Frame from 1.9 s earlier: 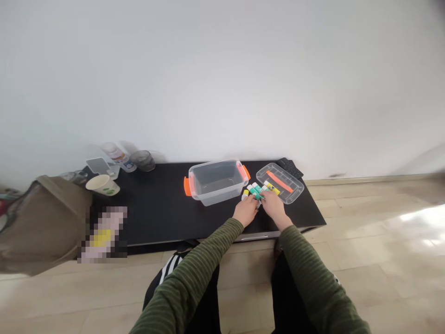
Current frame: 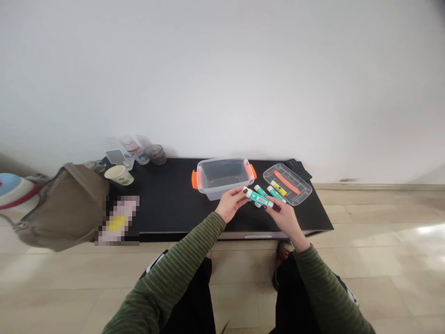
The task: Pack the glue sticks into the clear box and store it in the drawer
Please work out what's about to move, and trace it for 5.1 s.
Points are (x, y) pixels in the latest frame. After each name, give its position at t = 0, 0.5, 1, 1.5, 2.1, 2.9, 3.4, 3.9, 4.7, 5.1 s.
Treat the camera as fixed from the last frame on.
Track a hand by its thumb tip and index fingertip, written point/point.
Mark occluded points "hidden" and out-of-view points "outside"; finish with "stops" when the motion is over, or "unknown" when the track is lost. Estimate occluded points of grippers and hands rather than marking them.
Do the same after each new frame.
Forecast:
green glue stick: (259, 199) (256, 204) (242, 212) stops
green glue stick: (277, 195) (277, 195) (277, 195) (272, 196) (269, 197) (261, 198) (259, 199) (259, 206) (264, 207) (258, 208)
white glue cap: (248, 192) (246, 193) (240, 198) stops
white glue cap: (262, 204) (262, 204) (262, 204) (262, 204) (255, 195) (248, 184) (249, 188) (251, 191) (258, 202) (254, 202)
left hand: (247, 190)/(247, 188) (248, 192)/(247, 191) (242, 204)/(239, 199) (246, 203)/(242, 196) (265, 208)/(264, 202) (248, 183)/(248, 185) (251, 188)/(249, 186) (253, 191)/(252, 189) (250, 198)/(254, 196) (248, 195)/(252, 194)
right hand: (266, 206)/(264, 198) (259, 206)/(257, 207) (269, 205)/(266, 202) (278, 202)/(275, 197) unknown

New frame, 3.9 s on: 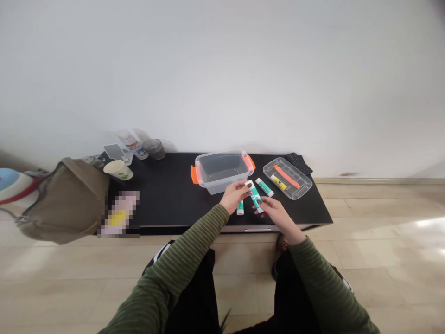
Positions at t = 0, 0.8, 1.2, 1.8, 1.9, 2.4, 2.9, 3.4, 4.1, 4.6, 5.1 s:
green glue stick: (256, 199) (263, 201) (257, 202) (250, 207) stops
green glue stick: (265, 187) (265, 187) (265, 187) (263, 186) (263, 186) (262, 180) (261, 191) (265, 193) (282, 186) (272, 192) (261, 196)
white glue cap: (250, 186) (257, 196) (253, 196) hidden hidden hidden hidden hidden (244, 194) hidden hidden
white glue cap: hidden hidden hidden (254, 187) (252, 187) (246, 184) (245, 182) (253, 184) (275, 179) (265, 187) (256, 190)
yellow glue cap: (251, 186) (251, 186) (251, 186) (251, 186) (251, 186) (251, 186) (251, 186) (251, 186) (258, 187) (261, 187) (253, 189)
left hand: (252, 185)/(251, 184) (250, 192)/(253, 191) (248, 189)/(252, 189) (252, 186)/(255, 181) (251, 184)/(253, 182) (244, 180)/(245, 180) (249, 181)/(246, 181) (258, 185)/(254, 183) (265, 194)/(269, 194) (257, 190)/(261, 185) (251, 193)/(254, 187)
right hand: (257, 202)/(254, 202) (266, 210)/(269, 208) (259, 211)/(262, 208) (265, 191)/(269, 185) (265, 192)/(268, 188) (266, 189)/(265, 185) (265, 198)/(262, 189) (265, 200)/(262, 194) (285, 195)/(282, 196) (274, 197)/(275, 198) (264, 200)/(266, 197)

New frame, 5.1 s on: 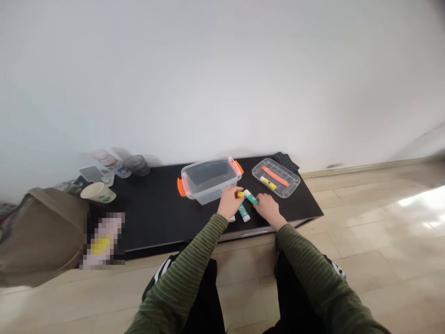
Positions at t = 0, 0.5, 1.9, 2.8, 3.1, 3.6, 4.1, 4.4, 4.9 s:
clear plastic box with orange latches: (210, 179) (210, 179) (210, 179) (209, 179) (204, 179) (194, 190) (195, 209) (197, 213) (200, 210)
green glue stick: (252, 199) (254, 203) (254, 203) (254, 203) (254, 203) (254, 201) (254, 199) (257, 196) (193, 215)
yellow glue stick: (268, 184) (267, 182) (249, 195) (201, 179) (198, 189) (193, 207) (186, 229) (184, 238) hidden
white glue cap: (247, 194) (248, 194) (248, 194) (248, 194) (248, 194) (248, 193) (249, 192) (254, 187) (189, 215)
yellow glue cap: (241, 195) (241, 193) (239, 189) (198, 177) (194, 186) (188, 203) (181, 223) (179, 230) hidden
left hand: (241, 198)/(244, 191) (247, 193)/(243, 192) (241, 187)/(239, 186) (191, 184)/(183, 182) (190, 188)/(184, 186) (184, 198)/(177, 193) (177, 233)/(168, 222) (181, 239)/(170, 229) (188, 232)/(175, 224)
right hand: (256, 202)/(258, 199) (271, 188)/(272, 185) (253, 199)/(249, 192) (202, 179)/(206, 177) (182, 181)/(188, 173) (211, 180)/(210, 176) (258, 206)/(258, 199) (259, 203)/(259, 198) (202, 217)/(205, 213)

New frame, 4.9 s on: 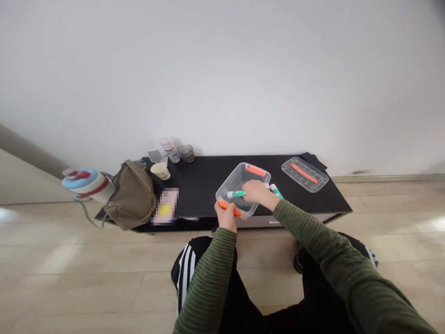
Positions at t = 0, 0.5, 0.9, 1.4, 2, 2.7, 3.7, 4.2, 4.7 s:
clear plastic box with orange latches: (243, 190) (242, 190) (241, 190) (244, 189) (246, 188) (247, 188) (247, 188) (249, 188) (257, 190)
green glue stick: (269, 194) (269, 194) (269, 194) (269, 194) (269, 194) (269, 194) (273, 191) (254, 180) (256, 195)
green glue stick: (277, 193) (277, 193) (277, 193) (286, 191) (250, 184) (244, 198) (245, 198) (247, 197) (254, 199)
green glue stick: (237, 194) (237, 202) (240, 205) (242, 204) (245, 204) (243, 203) (243, 203) (245, 202) (249, 204)
white glue cap: (267, 186) (267, 186) (267, 186) (267, 186) hidden hidden (270, 185) (248, 174) (252, 190)
white glue cap: (273, 187) (273, 187) (279, 186) (283, 184) (242, 183) (238, 194) (238, 194) (240, 192) (250, 192)
white glue cap: (230, 195) (230, 200) (232, 201) (233, 200) (235, 200) (235, 199) (235, 198) (237, 197) (243, 197)
left hand: (236, 204)/(224, 198) (236, 203)/(223, 198) (236, 204)/(224, 198) (237, 204)/(226, 198) (240, 202)/(228, 197) (240, 202)/(228, 196) (238, 202)/(227, 196) (239, 201)/(229, 194) (244, 202)/(236, 193)
right hand: (244, 196)/(245, 194) (246, 206)/(243, 200) (260, 179)/(255, 177) (288, 195)/(289, 191) (256, 187)/(254, 183) (249, 196)/(247, 196) (272, 194)/(273, 192) (258, 185)/(256, 179) (250, 193)/(253, 188)

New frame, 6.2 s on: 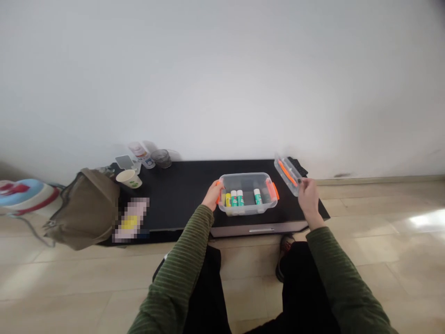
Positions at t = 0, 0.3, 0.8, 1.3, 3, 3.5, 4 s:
clear lid with orange handle: (289, 174) (301, 157) (254, 187) (252, 190) stops
left hand: (226, 185)/(224, 183) (225, 183)/(225, 181) (227, 182)/(227, 180) (228, 180)/(228, 182) (234, 190)/(233, 191) (231, 190)/(228, 189) unknown
right hand: (301, 182)/(301, 182) (329, 174)/(322, 175) (279, 169)/(277, 175) (273, 170)/(272, 177) (271, 190)/(270, 188) (271, 189)/(270, 189) (274, 189)/(272, 185)

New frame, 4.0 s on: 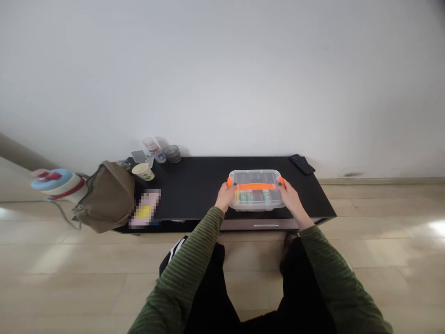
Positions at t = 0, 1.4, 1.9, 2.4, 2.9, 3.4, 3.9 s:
clear plastic box with orange latches: (257, 193) (232, 215) (236, 226) (251, 242) (251, 244) (243, 243) (240, 229)
clear lid with orange handle: (257, 186) (231, 207) (236, 221) (251, 236) (250, 240) (243, 240) (239, 225)
yellow glue stick: (237, 197) (211, 223) (218, 236) hidden hidden hidden hidden
white drawer with metal handle: (266, 225) hidden hidden (275, 271) (275, 271) (273, 268) (269, 245)

